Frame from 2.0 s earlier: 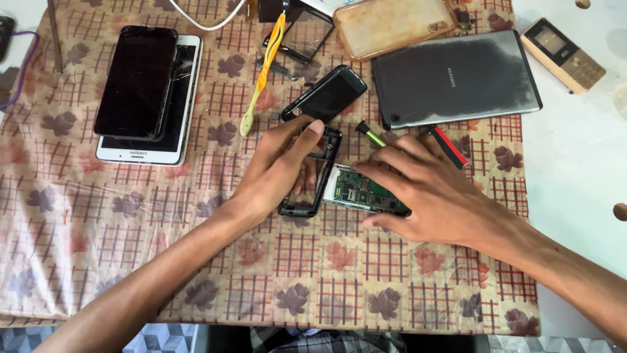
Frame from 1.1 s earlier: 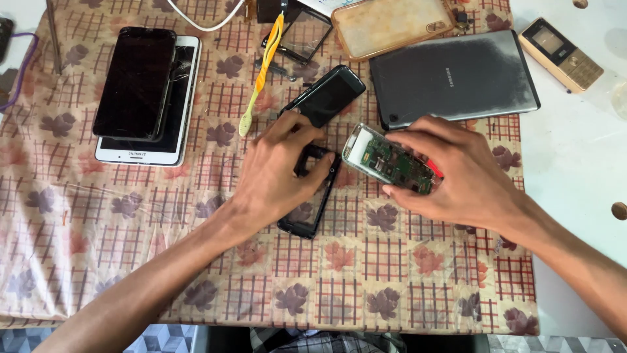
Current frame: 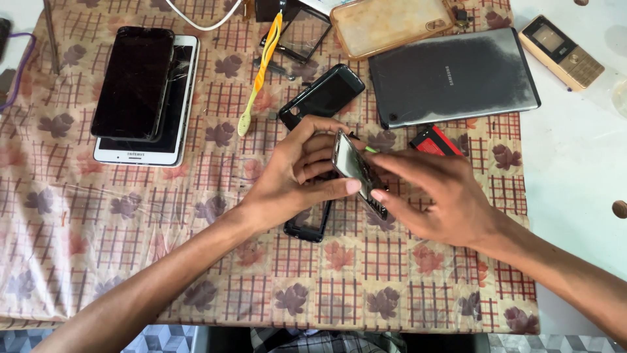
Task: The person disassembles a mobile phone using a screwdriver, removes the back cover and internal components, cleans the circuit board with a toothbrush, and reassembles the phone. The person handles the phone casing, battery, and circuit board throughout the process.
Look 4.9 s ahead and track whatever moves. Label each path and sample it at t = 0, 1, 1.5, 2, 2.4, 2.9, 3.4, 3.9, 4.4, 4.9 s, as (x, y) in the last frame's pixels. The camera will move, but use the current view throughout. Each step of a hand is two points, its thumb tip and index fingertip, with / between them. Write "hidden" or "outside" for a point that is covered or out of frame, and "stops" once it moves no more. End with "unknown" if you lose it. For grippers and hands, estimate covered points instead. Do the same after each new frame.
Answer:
green circuit board with screen: (358, 175) (387, 152) (386, 160) (356, 173) (352, 175) (344, 167) (347, 168) (339, 157) (339, 162) (350, 177)
silver phone front frame: (351, 172) (346, 184) (355, 209) (353, 220) (353, 220) (353, 220) (353, 220) (353, 216) (357, 230) (357, 230)
grey phone keypad: hidden (394, 223) (411, 237) stops
green and black screwdriver: (370, 149) hidden hidden hidden (388, 167) (436, 121) (464, 150) (425, 177) (432, 196) (427, 181)
left hand: (354, 188)/(347, 134) (343, 182)/(349, 130) (353, 185)/(352, 145) (353, 178)/(346, 165) (340, 182)/(334, 162) (340, 174)/(328, 166) (341, 174)/(339, 135) (334, 164)/(326, 138) (333, 161)/(316, 148) (345, 179)/(339, 157)
right hand: (378, 193)/(371, 160) (402, 160)/(401, 125) (396, 169)/(388, 141) (382, 188)/(378, 164) (412, 177)/(405, 163) (420, 139)/(424, 124) (420, 155)/(413, 148) (383, 198)/(398, 180) (400, 209)/(401, 198) (393, 194)/(398, 182)

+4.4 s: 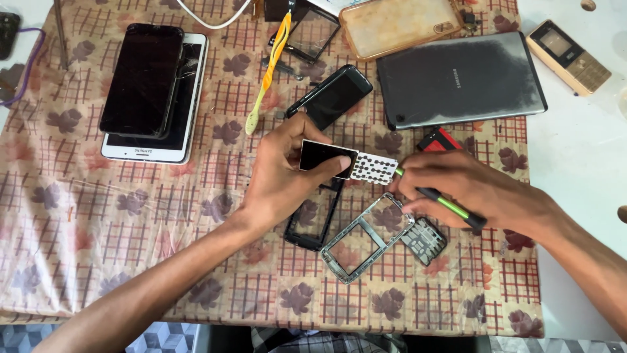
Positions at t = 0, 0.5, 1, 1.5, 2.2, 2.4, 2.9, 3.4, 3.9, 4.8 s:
green circuit board with screen: (349, 164) (360, 179) (378, 172) (374, 175) (375, 173) (376, 170) (383, 175) (374, 171) stops
green and black screwdriver: (441, 200) (438, 186) (446, 174) (436, 182) (434, 183) (427, 188) (470, 178) (414, 202) (411, 199) (417, 213)
left hand: (342, 163)/(326, 149) (353, 181)/(347, 159) (357, 233)/(368, 139) (339, 194)/(358, 152) (334, 212)/(356, 170) (350, 189)/(359, 166) (330, 182)/(362, 166) (333, 180)/(346, 180) (342, 181)/(350, 176) (326, 175)/(350, 175)
right hand: (407, 213)/(408, 202) (400, 197)/(405, 185) (410, 174)/(418, 172) (414, 177)/(417, 180) (396, 194)/(411, 176) (391, 199)/(406, 180) (433, 168)/(421, 153) (389, 219)/(389, 193) (389, 217)/(388, 189) (386, 231)/(391, 197)

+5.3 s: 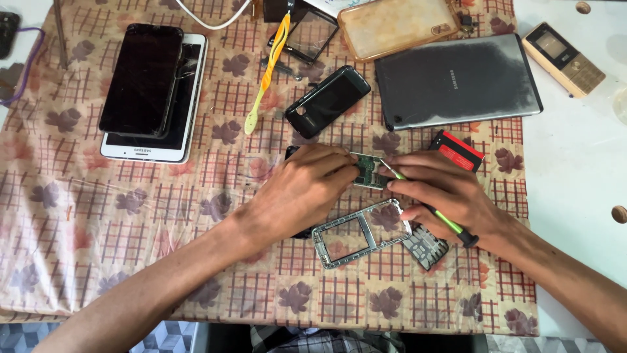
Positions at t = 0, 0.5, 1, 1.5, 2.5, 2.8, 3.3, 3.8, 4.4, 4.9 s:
green and black screwdriver: (426, 204) (420, 210) (422, 212) (418, 214) (447, 196) (439, 196) (427, 196) (428, 197) (429, 189) (532, 89)
left hand: (329, 176)/(350, 176) (329, 175)/(350, 175) (323, 176)/(346, 179) (325, 176)/(347, 177) (356, 195)/(355, 171) (355, 194)/(356, 171) (351, 192)/(355, 179) (337, 186)/(354, 180) (338, 187)/(354, 179) (333, 184)/(354, 180)
right hand: (397, 219)/(393, 186) (390, 228)/(391, 194) (395, 231)/(387, 196) (391, 234)/(383, 197) (419, 181)/(409, 177) (411, 184)/(409, 185) (397, 200)/(400, 184) (396, 210)/(399, 193) (414, 187)/(405, 184) (498, 125)/(506, 119)

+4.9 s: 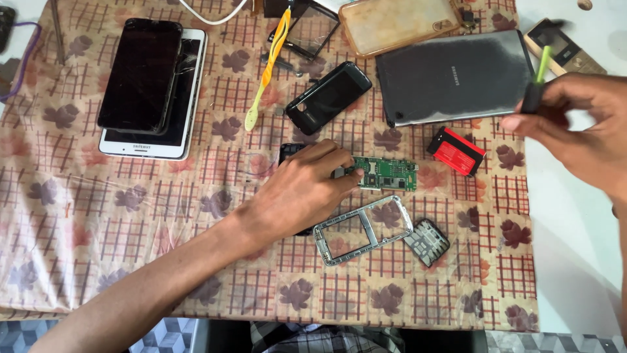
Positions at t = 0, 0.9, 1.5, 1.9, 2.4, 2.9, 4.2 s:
green and black screwdriver: (536, 86) (461, 126) (421, 147) stops
yellow toothbrush: (268, 69) (268, 69) (262, 73) (247, 62) (455, 175) (465, 157) (439, 166)
left hand: (333, 182)/(355, 178) (331, 186)/(354, 181) (328, 183)/(350, 179) (327, 185)/(352, 180) (334, 183)/(354, 180) (318, 180)/(353, 177) (322, 176)/(349, 179)
right hand: (500, 123)/(508, 117) (338, 111)/(323, 104) (273, 85)/(251, 86) (263, 56)/(257, 55) (435, 185)/(405, 177) (421, 176)/(411, 165) (420, 174)/(397, 174)

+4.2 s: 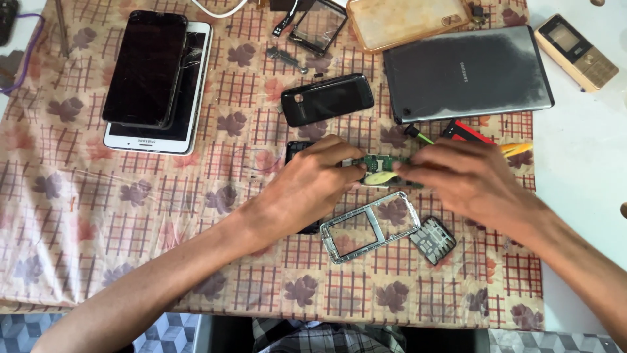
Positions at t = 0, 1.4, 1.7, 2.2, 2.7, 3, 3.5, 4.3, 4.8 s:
yellow toothbrush: (448, 164) (461, 158) (491, 162) (512, 162) (516, 174) (481, 170) (462, 172) (446, 182) (440, 185)
left hand: (328, 173)/(356, 177) (339, 180)/(365, 150) (324, 188)/(354, 157) (348, 182)/(363, 162) (352, 186)/(358, 169) (348, 184)/(358, 167) (351, 184)/(360, 165) (349, 183)/(359, 169) (338, 183)/(372, 147)
right hand: (428, 172)/(403, 172) (438, 167)/(410, 158) (471, 174)/(425, 169) (487, 173)/(449, 162) (475, 187)/(443, 177) (453, 183)/(427, 175) (446, 189)/(407, 175) (437, 190)/(396, 183) (428, 191)/(389, 183)

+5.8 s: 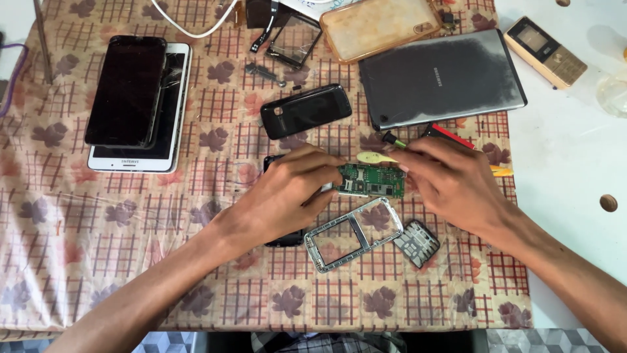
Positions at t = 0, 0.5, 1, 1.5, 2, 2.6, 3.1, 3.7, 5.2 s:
left hand: (327, 193)/(333, 186) (329, 194)/(340, 185) (324, 192)/(343, 185) (327, 194)/(341, 183) (325, 191)/(350, 175) (323, 194)/(343, 181) (322, 192)/(347, 183) (329, 194)/(346, 184) (331, 200)/(358, 191)
right hand: (417, 168)/(396, 156) (403, 180)/(397, 169) (396, 204)/(397, 178) (396, 202)/(396, 178) (393, 201)/(395, 178) stops

